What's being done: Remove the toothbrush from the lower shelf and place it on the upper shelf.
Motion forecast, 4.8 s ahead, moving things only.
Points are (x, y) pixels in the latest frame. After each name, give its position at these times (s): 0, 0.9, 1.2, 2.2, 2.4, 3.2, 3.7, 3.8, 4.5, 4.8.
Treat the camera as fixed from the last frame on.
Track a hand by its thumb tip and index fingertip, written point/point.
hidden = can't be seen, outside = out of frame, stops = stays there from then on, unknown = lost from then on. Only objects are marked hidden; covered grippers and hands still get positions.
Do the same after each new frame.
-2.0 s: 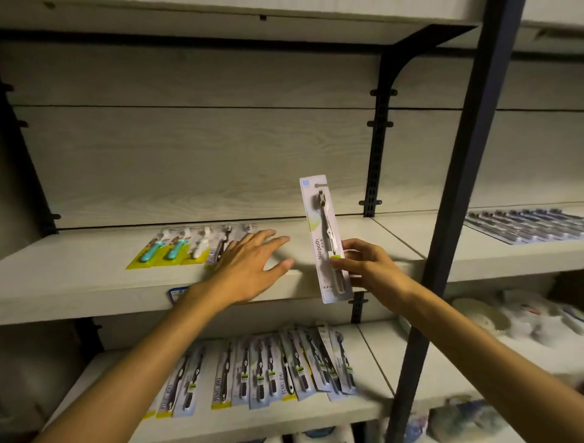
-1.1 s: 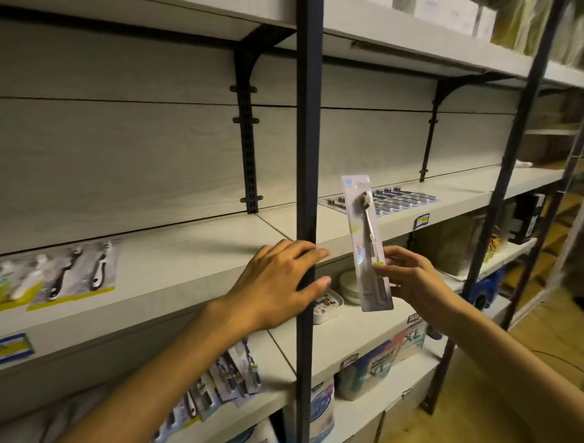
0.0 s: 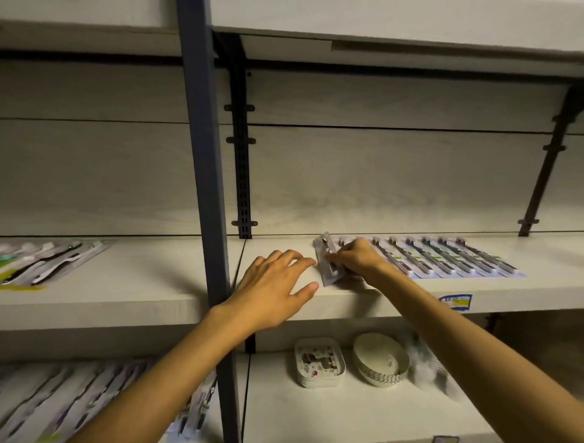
teal toothbrush in lilac pack: (214, 389) (214, 389) (214, 389) (214, 389) (214, 389) (214, 389) (214, 389) (214, 389) (219, 385) (224, 383)
left hand: (316, 280)/(316, 256) (313, 283)/(311, 261) (314, 282)/(312, 259) (187, 418)/(205, 374) outside/(133, 399) (86, 420)/(95, 401) (150, 394)/(130, 409) (157, 395)/(136, 408) (158, 391)/(148, 399) (159, 393)/(150, 400)
right hand: (326, 255)/(333, 264) (328, 256)/(342, 264) (325, 264)/(329, 252) (233, 410)/(237, 385) outside/(178, 417) (147, 432)/(161, 406) (187, 394)/(208, 389) (191, 392)/(214, 393) (200, 396)/(221, 401) (208, 394)/(226, 389)

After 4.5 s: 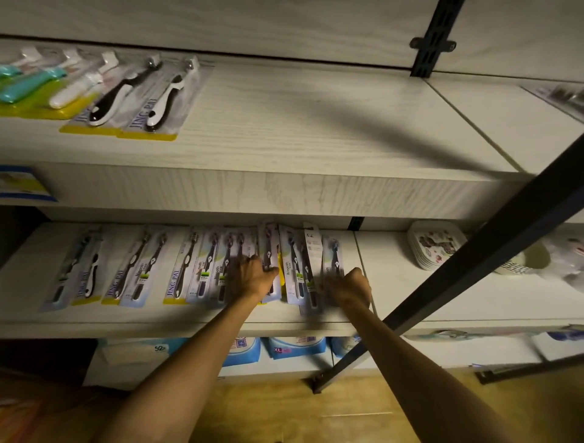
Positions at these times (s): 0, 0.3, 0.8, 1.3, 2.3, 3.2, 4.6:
purple toothbrush in lilac pack: (269, 259) (269, 259) (258, 267) (244, 307) (452, 433) outside outside
teal toothbrush in lilac pack: (334, 262) (340, 262) (318, 264) (296, 299) (554, 429) outside outside
left hand: (278, 267)/(265, 273) (278, 268)/(269, 273) (274, 272)/(253, 265) (252, 354)/(248, 321) outside/(411, 438) outside outside
right hand: (324, 274)/(344, 279) (333, 273)/(350, 269) (312, 277)/(318, 274) (297, 336)/(298, 322) outside outside outside

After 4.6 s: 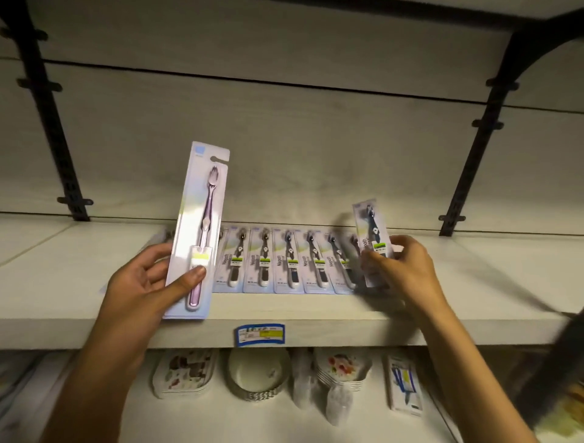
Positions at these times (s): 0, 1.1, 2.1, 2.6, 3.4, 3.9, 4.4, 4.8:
purple toothbrush in lilac pack: (200, 230) (233, 237) (390, 214) (418, 259) (413, 262) (409, 263) (409, 263) hidden
teal toothbrush in lilac pack: (374, 243) (370, 254) (392, 267) (392, 267) (392, 267) (392, 267) (392, 267) hidden
left hand: (200, 276)/(190, 244) (230, 284)/(222, 249) (374, 232)/(354, 218) (322, 248)/(308, 224) (273, 248)/(263, 226) (128, 290)/(136, 248) outside outside
right hand: (361, 250)/(376, 242) (370, 253)/(377, 265) (390, 211)/(392, 212) (422, 254)/(433, 260) (345, 240)/(345, 223) (176, 281)/(188, 252) outside outside

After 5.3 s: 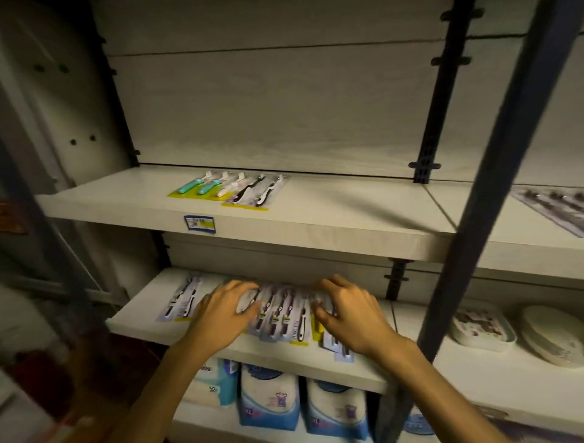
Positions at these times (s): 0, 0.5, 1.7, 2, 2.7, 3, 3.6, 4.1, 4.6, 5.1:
black and white toothbrush in yellow-edged pack: hidden (218, 297) (218, 297) (218, 297) (210, 298) (209, 296) (205, 307) (215, 318) (228, 324) (211, 268)
grey toothbrush in lilac pack: hidden (226, 301) (226, 301) (226, 300) (230, 301) (223, 298) (231, 312) (233, 327) (264, 338) (267, 285)
left hand: (260, 301)/(257, 287) (202, 302)/(200, 297) (200, 309)/(197, 309) (206, 313)/(199, 306) (203, 307)/(201, 300) (200, 308)/(197, 299) (187, 331)/(198, 314) (190, 355)/(201, 337) (205, 392)/(213, 356) (197, 319)/(201, 292)
right hand: (313, 301)/(311, 282) (276, 305)/(280, 296) (222, 318)/(228, 316) (219, 317)/(226, 315) (218, 312)/(225, 312) (207, 314)/(219, 308) (220, 335)/(225, 326) (214, 356)/(221, 341) (246, 388)/(250, 358) (248, 326)/(258, 307)

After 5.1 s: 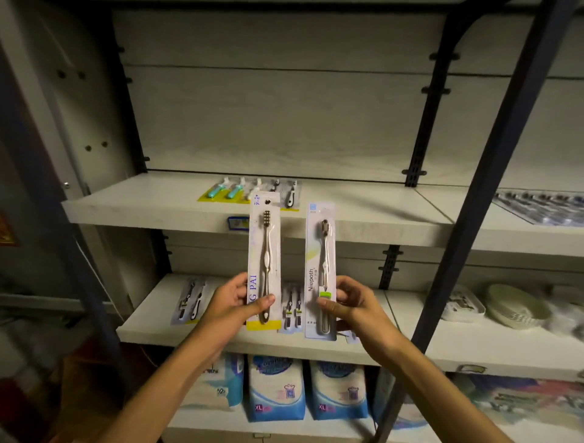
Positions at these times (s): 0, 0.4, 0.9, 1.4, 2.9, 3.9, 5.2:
black and white toothbrush in yellow-edged pack: (265, 260) (272, 197) (310, 198) (315, 196) (308, 195) stops
grey toothbrush in lilac pack: (321, 270) (322, 205) (352, 183) (358, 183) (424, 228) outside (501, 192)
left hand: (272, 300)/(270, 279) (280, 220)/(275, 207) (321, 197)/(305, 187) (319, 199)/(306, 204) (376, 234)/(380, 213) outside (499, 195)/(507, 198)
right hand: (319, 301)/(319, 288) (318, 216)/(317, 211) (348, 192)/(348, 187) (356, 192)/(354, 188) (419, 254)/(421, 237) outside outside

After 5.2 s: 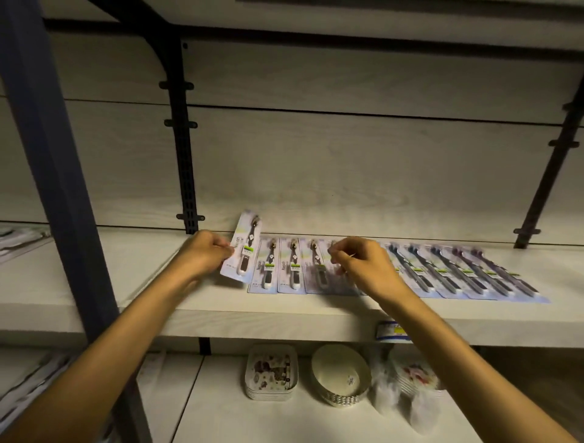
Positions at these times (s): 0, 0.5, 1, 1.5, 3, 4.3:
grey toothbrush in lilac pack: (245, 246) (241, 261) (242, 260) (247, 258) (247, 258) hidden
left hand: (230, 251)/(233, 256) (219, 261)/(218, 265) (228, 266)/(220, 264) (260, 252)/(258, 237) outside (5, 404)/outside
right hand: (335, 250)/(329, 254) (345, 268)/(346, 258) (346, 264)/(347, 256) (343, 269)/(343, 252) outside (23, 412)/(36, 405)

